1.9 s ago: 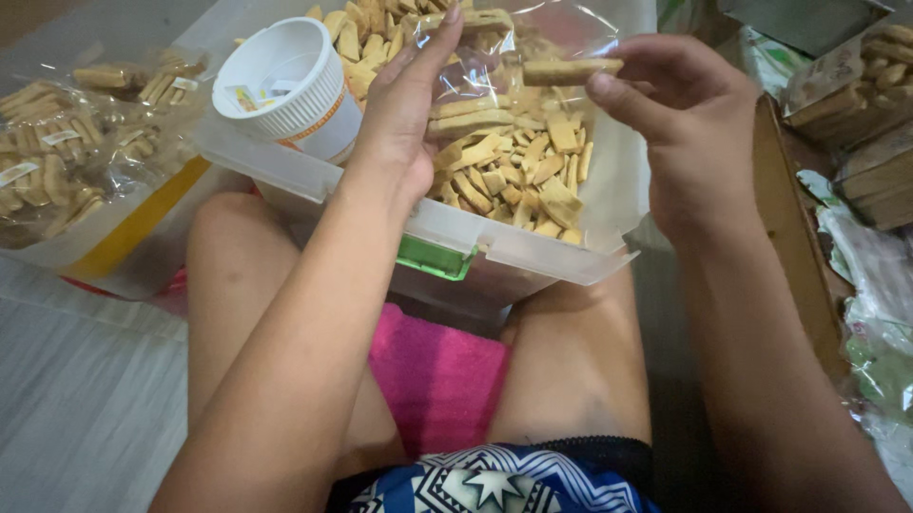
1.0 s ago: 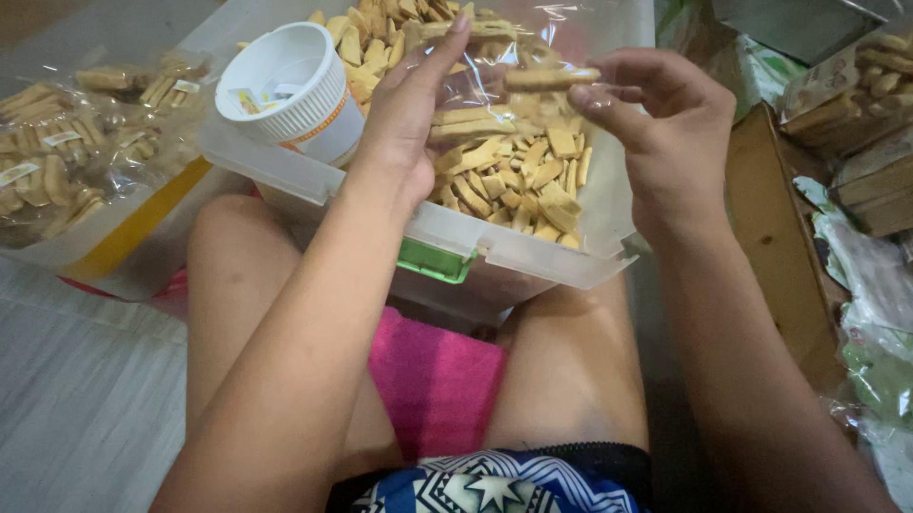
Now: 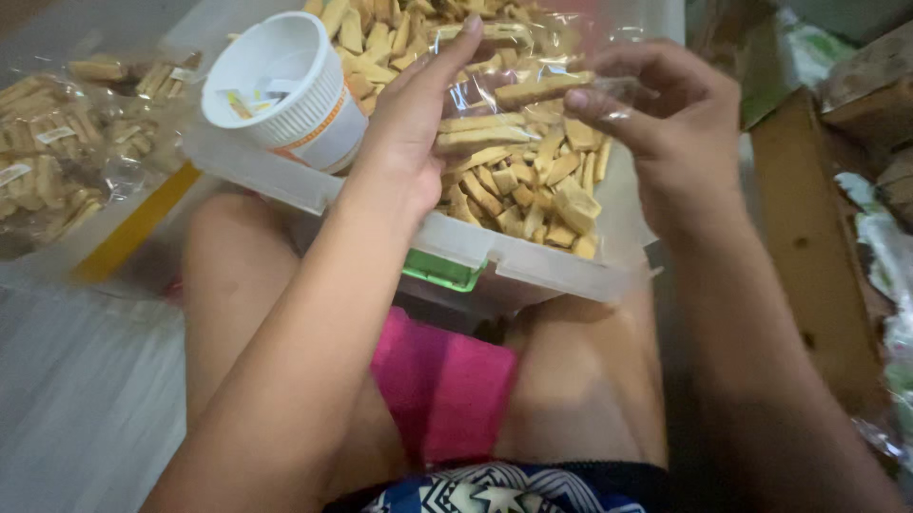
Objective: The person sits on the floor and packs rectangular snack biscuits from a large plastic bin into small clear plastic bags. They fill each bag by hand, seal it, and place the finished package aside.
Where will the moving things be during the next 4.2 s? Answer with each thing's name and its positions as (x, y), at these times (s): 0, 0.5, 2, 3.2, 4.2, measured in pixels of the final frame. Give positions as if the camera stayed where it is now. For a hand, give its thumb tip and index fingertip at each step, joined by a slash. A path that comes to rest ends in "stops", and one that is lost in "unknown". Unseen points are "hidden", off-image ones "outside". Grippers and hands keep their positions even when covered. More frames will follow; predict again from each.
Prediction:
clear plastic bag of biscuits: (521, 86) (547, 97) (546, 96) (534, 90) (530, 83)
golden biscuit stick: (542, 88) (544, 102) (537, 97) (515, 105) (508, 101)
left hand: (476, 29)/(491, 41) (500, 44)/(513, 60) (510, 43)/(512, 58) (511, 35)/(516, 53) (493, 25)/(503, 42)
right hand: (572, 101)/(593, 65) (576, 122)/(584, 87) (569, 121)/(586, 95) (563, 121)/(558, 91) (528, 250)/(503, 230)

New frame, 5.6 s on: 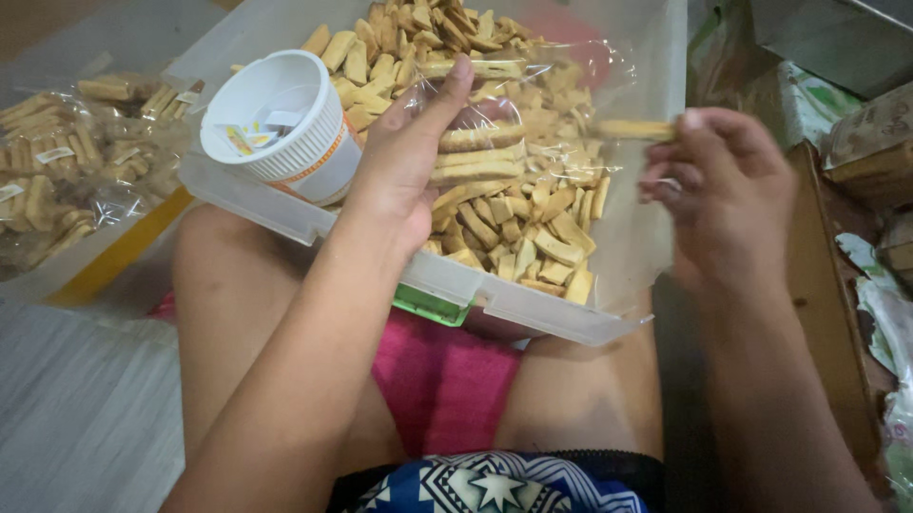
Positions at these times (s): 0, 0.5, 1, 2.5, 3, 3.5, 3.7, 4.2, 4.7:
golden biscuit stick: (482, 138) (492, 151) (496, 154) (483, 139) (474, 131) (493, 148) (485, 144) (488, 141) (490, 148)
golden biscuit stick: (636, 130) (615, 120) (525, 121) (487, 87) (479, 81) (502, 96) (497, 95) (498, 88) (502, 95)
golden biscuit stick: hidden hidden hidden hidden (672, 90) (590, 113) (679, 85) (677, 105) (605, 110)
left hand: (464, 68)/(481, 80) (476, 81)/(490, 84) (483, 82)/(498, 83) (460, 75)/(487, 91) (452, 60)/(479, 83) (479, 78)/(507, 97) (471, 74)/(502, 95) (473, 74)/(503, 93) (478, 78)/(505, 96)
right hand: (696, 118)/(690, 114) (651, 139)/(664, 111) (558, 154)/(577, 125) (507, 246)/(505, 239) (709, 104)/(709, 90) (626, 127)/(644, 99) (725, 84)/(732, 54) (705, 103)/(713, 81) (641, 133)/(650, 105)

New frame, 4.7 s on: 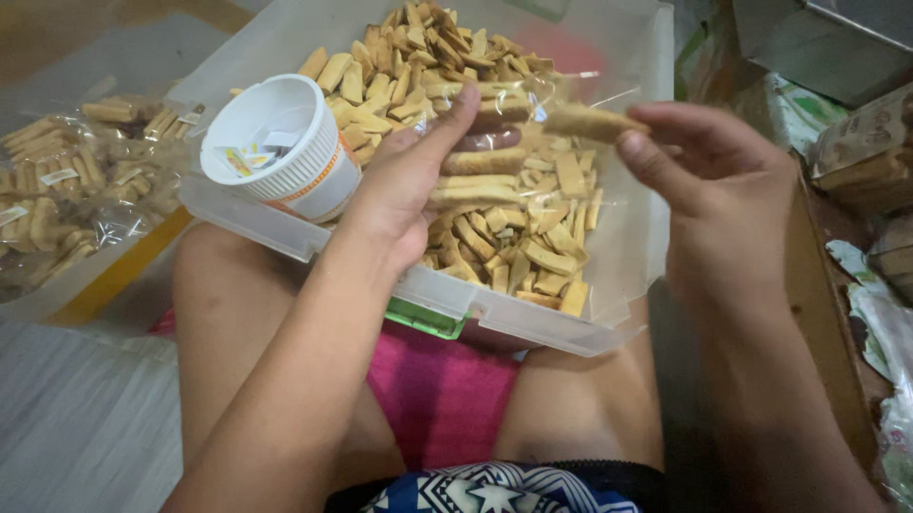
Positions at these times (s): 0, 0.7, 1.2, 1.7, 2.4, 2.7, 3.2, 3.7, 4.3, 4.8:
clear plastic bag of biscuits: (511, 143) (523, 157) (511, 156) (511, 154) (481, 124) (480, 123) (480, 128) (481, 128) (481, 125) (513, 144)
golden biscuit stick: (482, 162) (496, 177) (487, 176) (486, 177) (459, 147) (457, 146) (457, 150) (459, 152) (455, 146) (479, 165)
golden biscuit stick: (494, 111) (510, 124) (502, 123) (505, 122) (464, 93) (462, 92) (462, 97) (466, 98) (460, 92) (492, 111)
golden biscuit stick: (593, 124) (516, 152) (497, 156) (491, 159) (461, 125) (459, 124) (459, 129) (461, 131) (457, 125) (482, 146)
pale biscuit stick: hidden hidden hidden hidden hidden hidden hidden hidden (629, 97) (570, 131)
left hand: (469, 95)/(497, 111) (482, 107)/(505, 128) (476, 106)/(501, 127) (476, 105)/(498, 128) (427, 82)/(459, 96) (429, 80)/(462, 97) (426, 82)/(457, 96) (430, 85)/(463, 101) (426, 82)/(459, 102) (465, 95)/(498, 116)
right hand: (629, 147)/(637, 119) (555, 168)/(566, 145) (547, 176)/(545, 148) (536, 177)/(532, 150) (540, 201)/(535, 177) (506, 212)/(503, 160) (509, 209)/(498, 176) (506, 225)/(496, 199) (638, 130)/(631, 110) (596, 149)/(608, 114)

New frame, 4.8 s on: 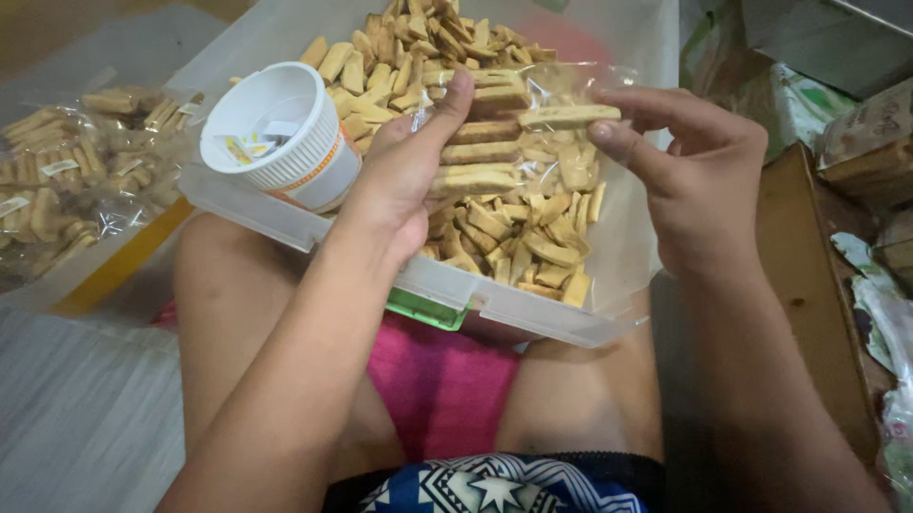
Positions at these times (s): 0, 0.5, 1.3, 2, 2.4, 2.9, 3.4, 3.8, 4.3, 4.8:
clear plastic bag of biscuits: (514, 131) (511, 137) (509, 149) (519, 158) (518, 151) (532, 147) (528, 130) (509, 119) (509, 123) (491, 106)
golden biscuit stick: (479, 152) (483, 157) (492, 173) (504, 185) (500, 177) (511, 177) (512, 163) (494, 150) (497, 153) (474, 138)
golden biscuit stick: (492, 97) (500, 100) (508, 112) (513, 127) (506, 119) (519, 117) (511, 107) (493, 92) (496, 97) hidden
golden biscuit stick: (482, 133) (487, 138) (496, 155) (509, 169) (505, 160) (517, 160) (518, 147) (504, 132) (504, 137) (478, 118)
pale biscuit stick: (571, 117) (522, 124) (506, 134) (520, 153) (512, 142) (526, 143) (518, 131) (503, 116) (506, 120) (480, 99)
left hand: (465, 81)/(498, 102) (472, 83)/(494, 109) (489, 102)/(510, 124) (522, 132)/(526, 130) (511, 124)/(518, 118) (517, 117)/(522, 117) (521, 96)/(521, 106) (502, 81)/(502, 99) (503, 79)/(500, 97) (465, 65)/(474, 77)
right hand: (597, 136)/(609, 100) (562, 155)/(574, 123) (552, 125)/(565, 118) (559, 149)/(562, 138) (611, 117)/(609, 133) (628, 36)/(627, 59) (599, 140)/(613, 147) (612, 162)/(627, 165) (622, 167)/(635, 166) (605, 120)/(615, 113)

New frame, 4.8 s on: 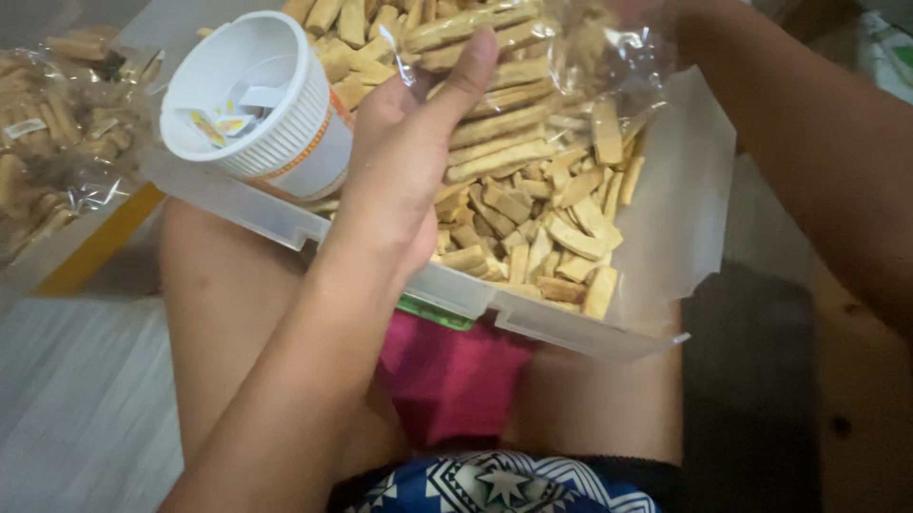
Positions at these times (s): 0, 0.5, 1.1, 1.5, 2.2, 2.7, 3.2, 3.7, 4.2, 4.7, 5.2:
clear plastic bag of biscuits: (521, 83) (517, 79) (507, 76) (519, 85) (533, 119) (547, 135) (558, 143) (553, 146) (551, 172) stops
golden biscuit stick: (498, 124) (494, 120) (483, 115) (496, 123) (508, 147) (516, 162) (531, 170) (526, 172) hidden hidden hidden
golden biscuit stick: (504, 98) (500, 94) (488, 88) (500, 98) (516, 123) (525, 140) (540, 149) (536, 148) hidden hidden hidden
pale biscuit stick: (508, 73) (502, 67) (490, 62) (502, 73) (521, 98) (534, 118) hidden hidden hidden hidden hidden
golden biscuit stick: hidden hidden hidden (602, 193) (674, 98) (645, 118) (630, 129) (608, 129) (577, 164) (570, 167) (564, 158)
left hand: (490, 32)/(500, 40) (481, 33)/(492, 44) (459, 41)/(477, 30) (470, 49)/(491, 52) (501, 73)/(528, 70) (525, 87)/(540, 87) (538, 90)/(564, 111) (523, 71)/(550, 90) (465, 47)/(481, 123) stops
right hand: (651, 74)/(662, 65) (637, 100)/(642, 82) (675, 62)/(653, 38) (644, 184)/(619, 173) (701, 116)/(716, 81) (672, 137)/(687, 105) (647, 151)/(677, 118) (650, 154)/(662, 128) (608, 186)/(629, 156) (600, 185)/(614, 154) (592, 182)/(604, 147)

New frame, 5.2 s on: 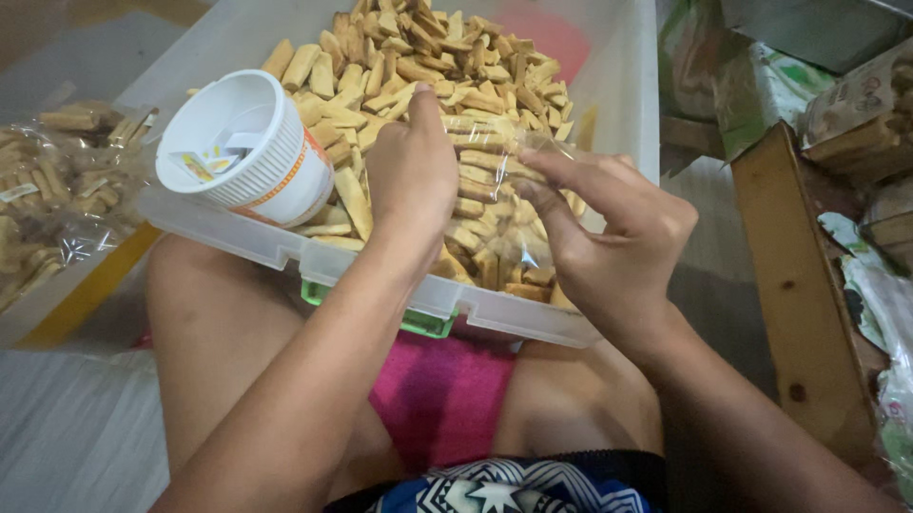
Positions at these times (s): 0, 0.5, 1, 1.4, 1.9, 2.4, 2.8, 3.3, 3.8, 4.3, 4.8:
clear plastic bag of biscuits: (494, 182) (494, 178) (495, 182) (498, 180) (493, 175) (492, 175) (497, 175) (499, 177) (503, 177) (503, 174) (530, 171)
golden biscuit stick: (502, 165) (491, 165) (490, 166) (495, 160) (498, 158) (495, 154) (496, 158) (497, 157) (500, 161) (499, 154) (521, 148)
left hand: (421, 88)/(442, 156) (423, 83)/(444, 142) (423, 90)/(440, 151) (422, 87)/(438, 149) (423, 82)/(454, 142) (441, 75)/(452, 160) (434, 71)/(449, 153) (441, 75)/(454, 160) (444, 77)/(454, 163) (446, 70)/(465, 159) (489, 97)/(518, 132)
right hand: (528, 184)/(532, 153) (529, 180)/(527, 154) (522, 184)/(518, 154) (526, 171)/(524, 153) (544, 178)/(547, 165) (531, 191)/(507, 119) (520, 198)/(504, 127) (518, 191)/(505, 129) (509, 185)/(506, 128) (514, 180)/(511, 126) (583, 143)/(562, 127)

